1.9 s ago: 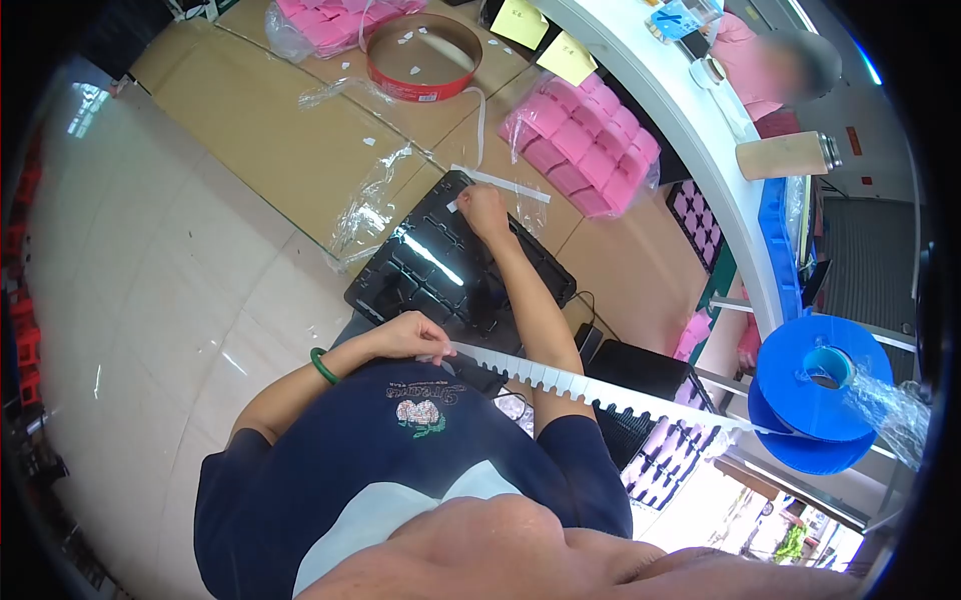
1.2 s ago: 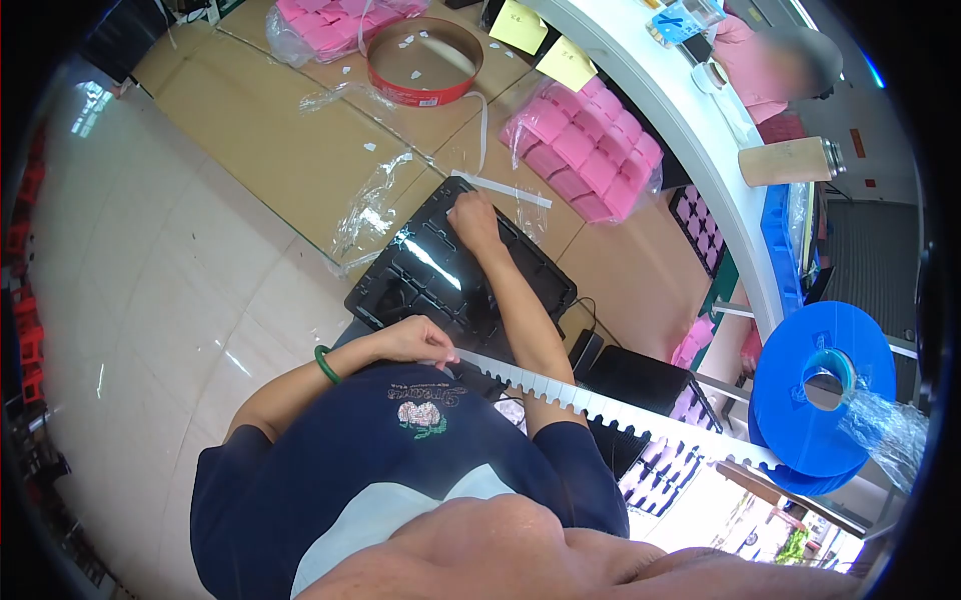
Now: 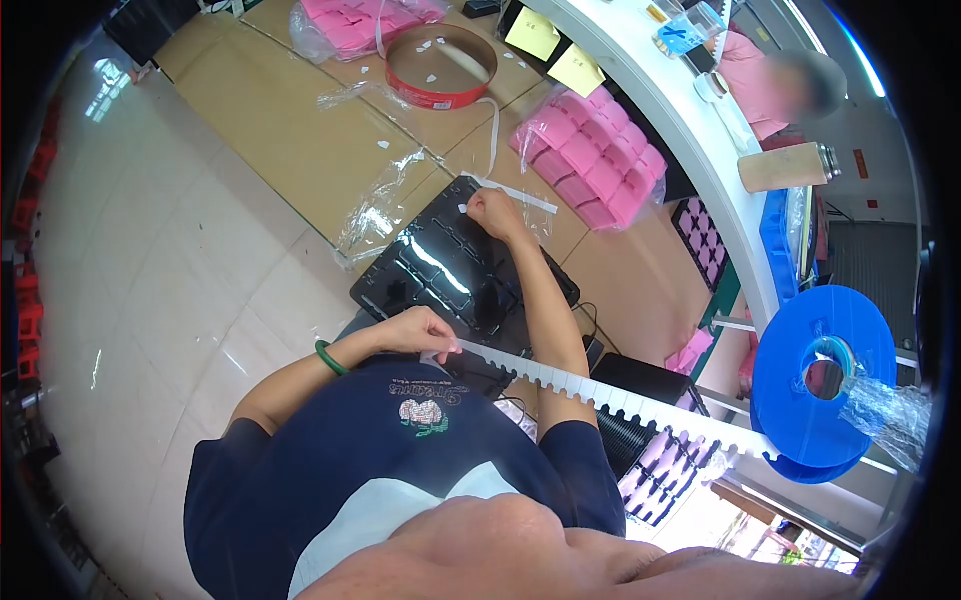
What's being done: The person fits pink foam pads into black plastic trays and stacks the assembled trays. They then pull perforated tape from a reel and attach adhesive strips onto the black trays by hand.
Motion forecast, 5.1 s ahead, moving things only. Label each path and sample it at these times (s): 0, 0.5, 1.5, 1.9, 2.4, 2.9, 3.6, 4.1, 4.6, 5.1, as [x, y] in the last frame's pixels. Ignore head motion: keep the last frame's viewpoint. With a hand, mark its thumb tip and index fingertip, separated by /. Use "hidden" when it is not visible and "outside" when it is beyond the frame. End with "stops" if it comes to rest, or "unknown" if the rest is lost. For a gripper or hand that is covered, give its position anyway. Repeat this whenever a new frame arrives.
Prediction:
white perforated tape strip: [608, 396] [605, 394] [606, 393] [619, 392] [614, 397] [628, 399] [566, 335] [553, 417] [551, 411] [559, 388]
small white adhesive tab: [463, 208] [463, 207] [476, 228] hidden hidden hidden hidden hidden hidden hidden
small white adhesive tab: hidden hidden hidden hidden hidden hidden [465, 350] [389, 294] stops
left hand: [452, 348]/[449, 356] [456, 344]/[452, 351] [454, 345]/[452, 352] [468, 347]/[479, 350] [464, 373]/[474, 370] [470, 411]/[476, 404] [406, 362]/[408, 359] [415, 408]/[416, 404] [411, 395]/[411, 393] [409, 380]/[408, 379]
right hand: [469, 209]/[474, 208] [470, 207]/[476, 205] [479, 231]/[484, 232] [533, 391]/[529, 387] [514, 413]/[507, 400] [502, 416]/[496, 408] [473, 355]/[470, 353] [397, 291]/[400, 286] stops

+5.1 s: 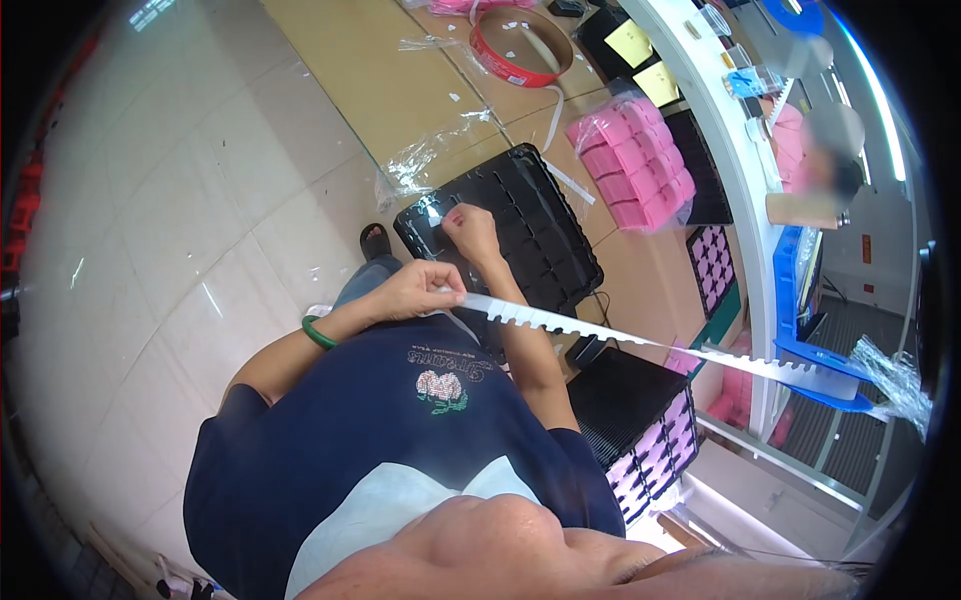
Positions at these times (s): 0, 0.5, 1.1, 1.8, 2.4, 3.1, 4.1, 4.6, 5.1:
white perforated tape strip: [608, 333] [606, 347] [612, 340] [609, 350] [609, 337] [648, 359] [624, 264] [619, 258] [608, 320]
small white adhesive tab: [435, 220] [436, 222] [432, 215] [435, 226] [492, 269] hidden hidden hidden hidden
left hand: [461, 300]/[459, 301] [462, 307]/[457, 307] [463, 310]/[459, 311] [462, 336]/[460, 336] [469, 328]/[467, 328] [506, 324]/[501, 324] [433, 248]/[430, 244] [429, 233]/[433, 220] [444, 254]/[435, 237]
right hand: [445, 221]/[450, 218] [444, 231]/[444, 217] [437, 227]/[438, 226] [436, 229]/[441, 227] [493, 273]/[498, 266] [540, 396]/[549, 390] [455, 235]/[464, 232] [444, 216]/[455, 214] [474, 249]/[479, 249]

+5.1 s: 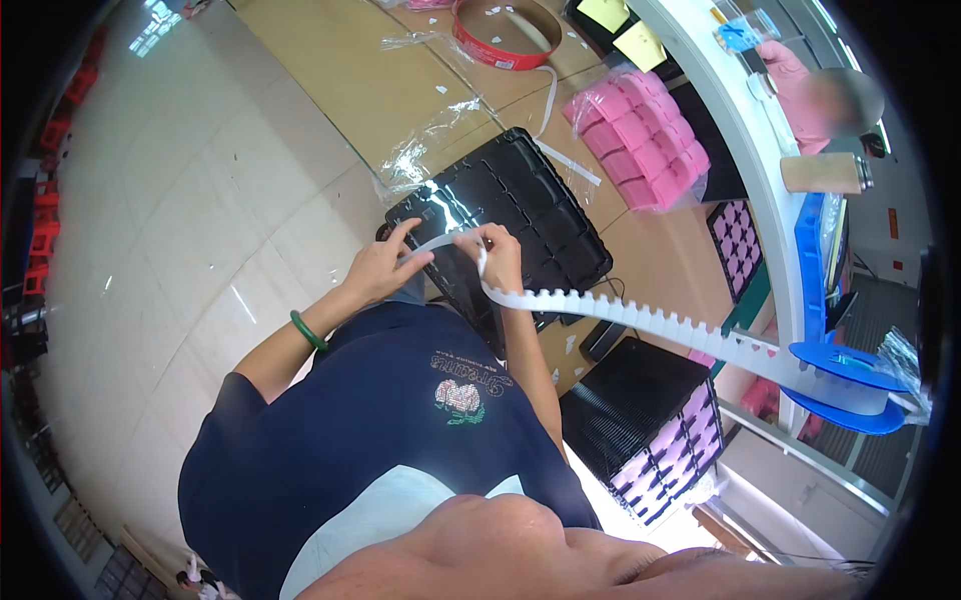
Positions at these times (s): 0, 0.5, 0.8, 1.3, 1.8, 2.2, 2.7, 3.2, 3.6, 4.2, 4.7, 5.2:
white perforated tape strip: [608, 309] [613, 325] [646, 296] [663, 303] [651, 334] [661, 293] [652, 294] [650, 294] [655, 298] [653, 326] [648, 321] [667, 313]
small white adhesive tab: hidden hidden hidden hidden hidden [528, 340] [514, 325] [511, 326] [510, 325] [511, 325] hidden hidden
left hand: [423, 250]/[417, 233] [475, 289]/[483, 286] [493, 307]/[501, 301] [524, 311]/[522, 315] [525, 314]/[526, 319] [519, 298]/[518, 302] [509, 298]/[508, 300] [509, 300]/[506, 303] [511, 307]/[506, 311] [509, 306]/[505, 311] [494, 310]/[490, 316] [536, 318]/[534, 323]
right hand: [458, 242]/[465, 241] [508, 301]/[510, 282] [504, 319]/[504, 308] [516, 325]/[514, 319] [520, 337]/[527, 336] [531, 350]/[536, 344] [525, 324]/[527, 323] [515, 326]/[522, 325] [518, 323]/[522, 323] [509, 329]/[513, 331] [504, 326]/[507, 329] [546, 397]/[547, 400]

